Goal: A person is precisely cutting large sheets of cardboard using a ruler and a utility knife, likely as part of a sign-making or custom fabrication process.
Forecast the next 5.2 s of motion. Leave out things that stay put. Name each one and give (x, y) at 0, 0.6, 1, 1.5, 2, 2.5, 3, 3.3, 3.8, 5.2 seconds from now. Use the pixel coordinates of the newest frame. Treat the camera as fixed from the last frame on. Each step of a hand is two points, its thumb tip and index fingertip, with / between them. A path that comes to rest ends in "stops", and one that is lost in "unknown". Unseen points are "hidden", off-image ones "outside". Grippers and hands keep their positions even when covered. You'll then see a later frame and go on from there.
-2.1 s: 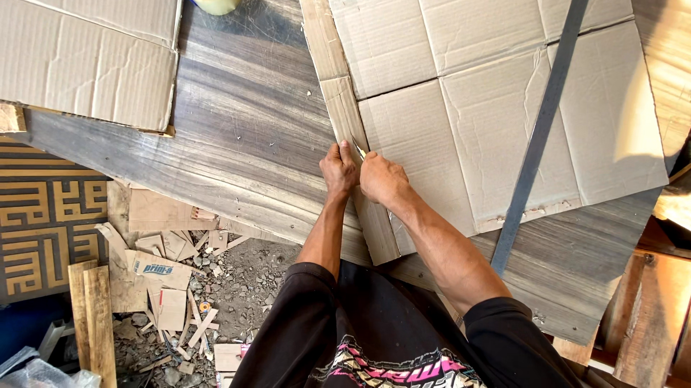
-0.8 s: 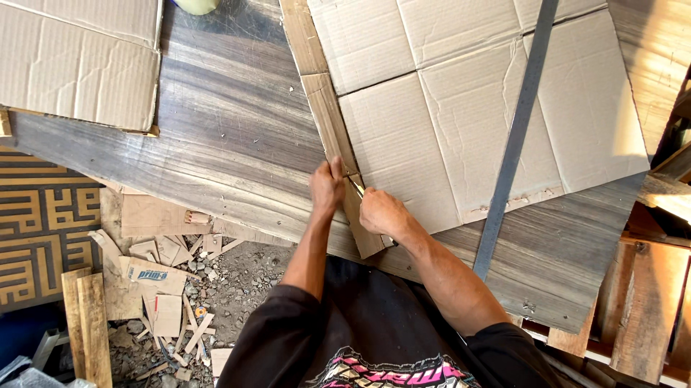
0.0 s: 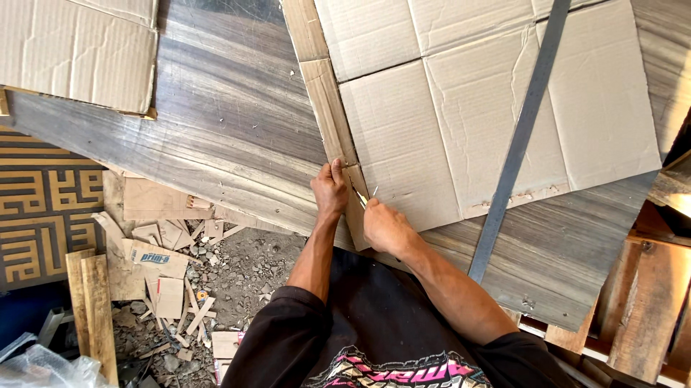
yellow utility knife: (363, 200) (349, 161) (351, 155) (358, 190) (367, 223) (378, 229) (436, 178) (495, 203) (550, 258) (508, 155)
large creased cardboard sheet: (475, 81) (478, 65) (471, 57) (472, 62) (471, 73) (469, 69) (463, 50) outside stops
long steel ruler: (523, 129) (523, 129) (523, 129) (523, 129) (523, 129) (523, 129) (523, 129) (522, 151) (593, 207) (572, 318)
left hand: (337, 160)/(340, 177) (338, 151)/(337, 170) (335, 139)/(338, 156) (335, 135)/(341, 151) (333, 138)/(338, 153) (329, 140)/(335, 155) (350, 159)/(334, 156) (403, 169)/(385, 142) (496, 249)/(503, 229) (412, 126)/(391, 96)
right hand: (372, 219)/(376, 217) (349, 181)/(360, 177) (356, 177)/(363, 170) (365, 210)/(369, 207) (378, 243)/(378, 241) (383, 254)/(391, 250) (410, 200)/(437, 186) (470, 213)/(493, 212) (517, 257)/(538, 268) (481, 159)/(503, 160)

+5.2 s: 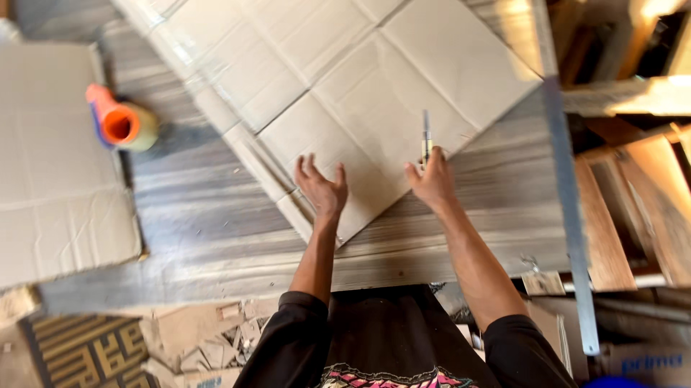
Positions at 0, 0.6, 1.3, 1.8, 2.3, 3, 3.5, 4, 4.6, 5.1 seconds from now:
yellow utility knife: (426, 151) (311, 191) (339, 233) (384, 215) (305, 156) (282, 125) (282, 127) (281, 126) (280, 126) (291, 145)
large creased cardboard sheet: (318, 38) (263, 50) (300, 69) (352, 71) (352, 67) (350, 58) stops
left hand: (340, 167)/(311, 154) (261, 176)/(249, 184) (257, 168)/(266, 177) (311, 188)/(313, 195) (265, 127)/(256, 133) (267, 114)/(271, 124) (266, 114)/(270, 127) stops
right hand: (408, 164)/(426, 157) (303, 224)/(317, 195) (326, 262)/(347, 239) (369, 234)/(391, 229) (304, 162)/(313, 169) (285, 137)/(293, 142) (288, 140)/(294, 140) (288, 134)/(296, 140) (287, 136)/(295, 146) (300, 155)/(306, 161)

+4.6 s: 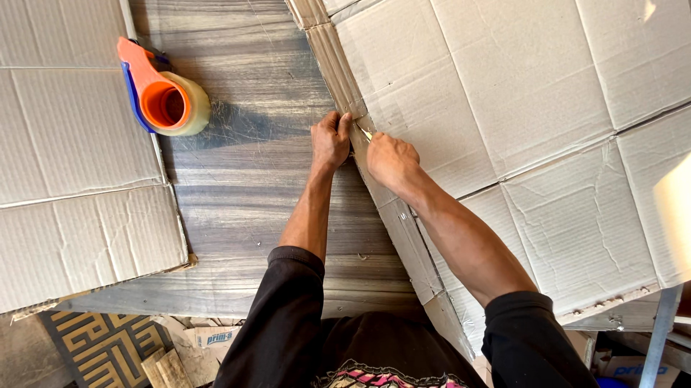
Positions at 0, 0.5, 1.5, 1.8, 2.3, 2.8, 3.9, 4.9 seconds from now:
yellow utility knife: (367, 135) (377, 160) (381, 173) (385, 183) (386, 184) (378, 166) (379, 180) (388, 208)
left hand: (348, 115)/(346, 131) (346, 114)/(344, 129) (356, 135)/(355, 155) (355, 138)/(356, 156) (366, 172)/(365, 188) (360, 152)/(360, 169) (355, 154)/(357, 171) (372, 193)/(368, 205)
right hand: (378, 152)/(380, 161) (388, 176)/(391, 181) (390, 195)/(394, 194) (395, 203)/(398, 202) (392, 201)/(397, 200) (382, 188)/(388, 183) (389, 198)/(390, 197) (396, 234)/(397, 227)

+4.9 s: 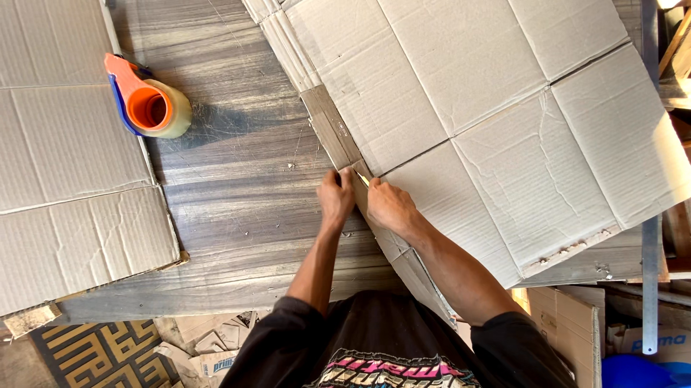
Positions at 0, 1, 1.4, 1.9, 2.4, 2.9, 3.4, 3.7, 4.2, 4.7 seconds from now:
yellow utility knife: (365, 180) (361, 180) (380, 216) (435, 203) (375, 170) (330, 162) (337, 161) (336, 150) (312, 126) (300, 132)
large creased cardboard sheet: (445, 48) (441, 47) (441, 47) (442, 58) (437, 68) (440, 66) (434, 76) (436, 86) (437, 83) (443, 98)
left hand: (349, 169)/(348, 182) (328, 137)/(331, 151) (328, 140)/(335, 156) (382, 180)/(382, 194) (365, 208)/(355, 209) (336, 156)/(309, 141) (331, 165)/(325, 162) (302, 152)/(292, 151) (259, 105)/(250, 105) (273, 137)/(269, 136)
right hand: (375, 202)/(376, 198) (371, 195)/(373, 199) (389, 236)/(389, 235) (439, 219)/(447, 219) (376, 188)/(381, 181) (337, 175)/(335, 163) (346, 174)/(345, 166) (343, 164)/(347, 165) (318, 135)/(324, 141) (304, 141)/(311, 142)

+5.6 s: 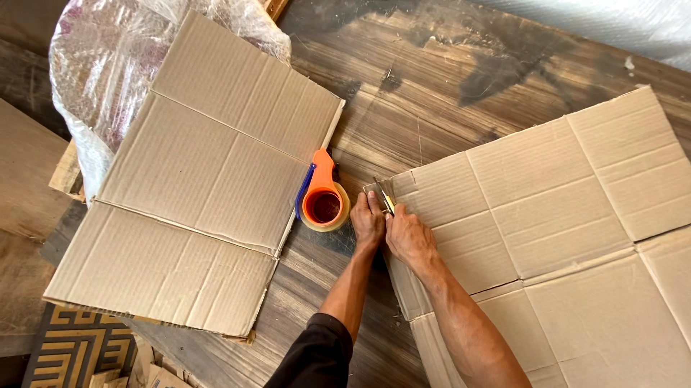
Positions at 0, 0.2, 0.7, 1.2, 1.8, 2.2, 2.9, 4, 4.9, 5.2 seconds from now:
yellow utility knife: (388, 202) (389, 204) (387, 200) (386, 197) (394, 219) (397, 228) (398, 232) (397, 256) (407, 287) (417, 310)
large creased cardboard sheet: (578, 323) (574, 322) (577, 324) (574, 326) (579, 332) (580, 339) (585, 342) (584, 360) (597, 374) (597, 380)
left hand: (370, 192)/(372, 204) (370, 192)/(373, 203) (373, 192)/(375, 204) (374, 191)/(376, 204) (372, 191)/(376, 203) (371, 192)/(374, 204) (374, 191)/(374, 199) (379, 242)/(382, 258) (397, 281)/(396, 298) (394, 281)/(394, 297)
right hand: (389, 215)/(397, 221) (389, 218)/(397, 222) (388, 219)/(395, 220) (393, 206)/(396, 213) (405, 230)/(407, 236) (407, 238)/(409, 246) (408, 245)/(410, 250) (409, 270)/(409, 272) (413, 310)/(421, 304) (431, 333)/(432, 329)

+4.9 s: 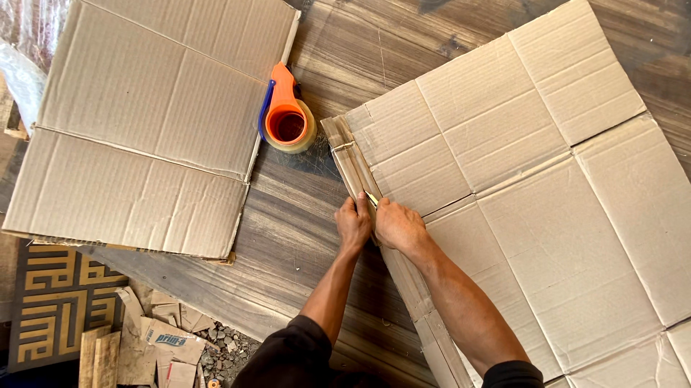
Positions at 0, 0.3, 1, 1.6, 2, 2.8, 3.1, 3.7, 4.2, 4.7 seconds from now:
yellow utility knife: (374, 200) (383, 218) (389, 236) (388, 210) (386, 213) (393, 233) (391, 233) (397, 252) (398, 256) (404, 262)
left hand: (363, 196)/(364, 213) (361, 195)/(362, 211) (364, 206)/(361, 216) (368, 201)/(371, 214) (369, 203)/(372, 216) (374, 205)/(371, 218) (380, 220)/(376, 225) (374, 218)/(370, 225) (385, 242)/(382, 247) (379, 233)/(379, 241)
right hand: (380, 219)/(387, 215) (396, 236)/(397, 234) (400, 256)/(405, 249) (397, 236)/(402, 229) (395, 235)/(398, 228) (405, 249)/(405, 248) (403, 247)/(403, 247) (407, 262)/(409, 267) (403, 270)/(410, 269) (417, 280)/(416, 279)

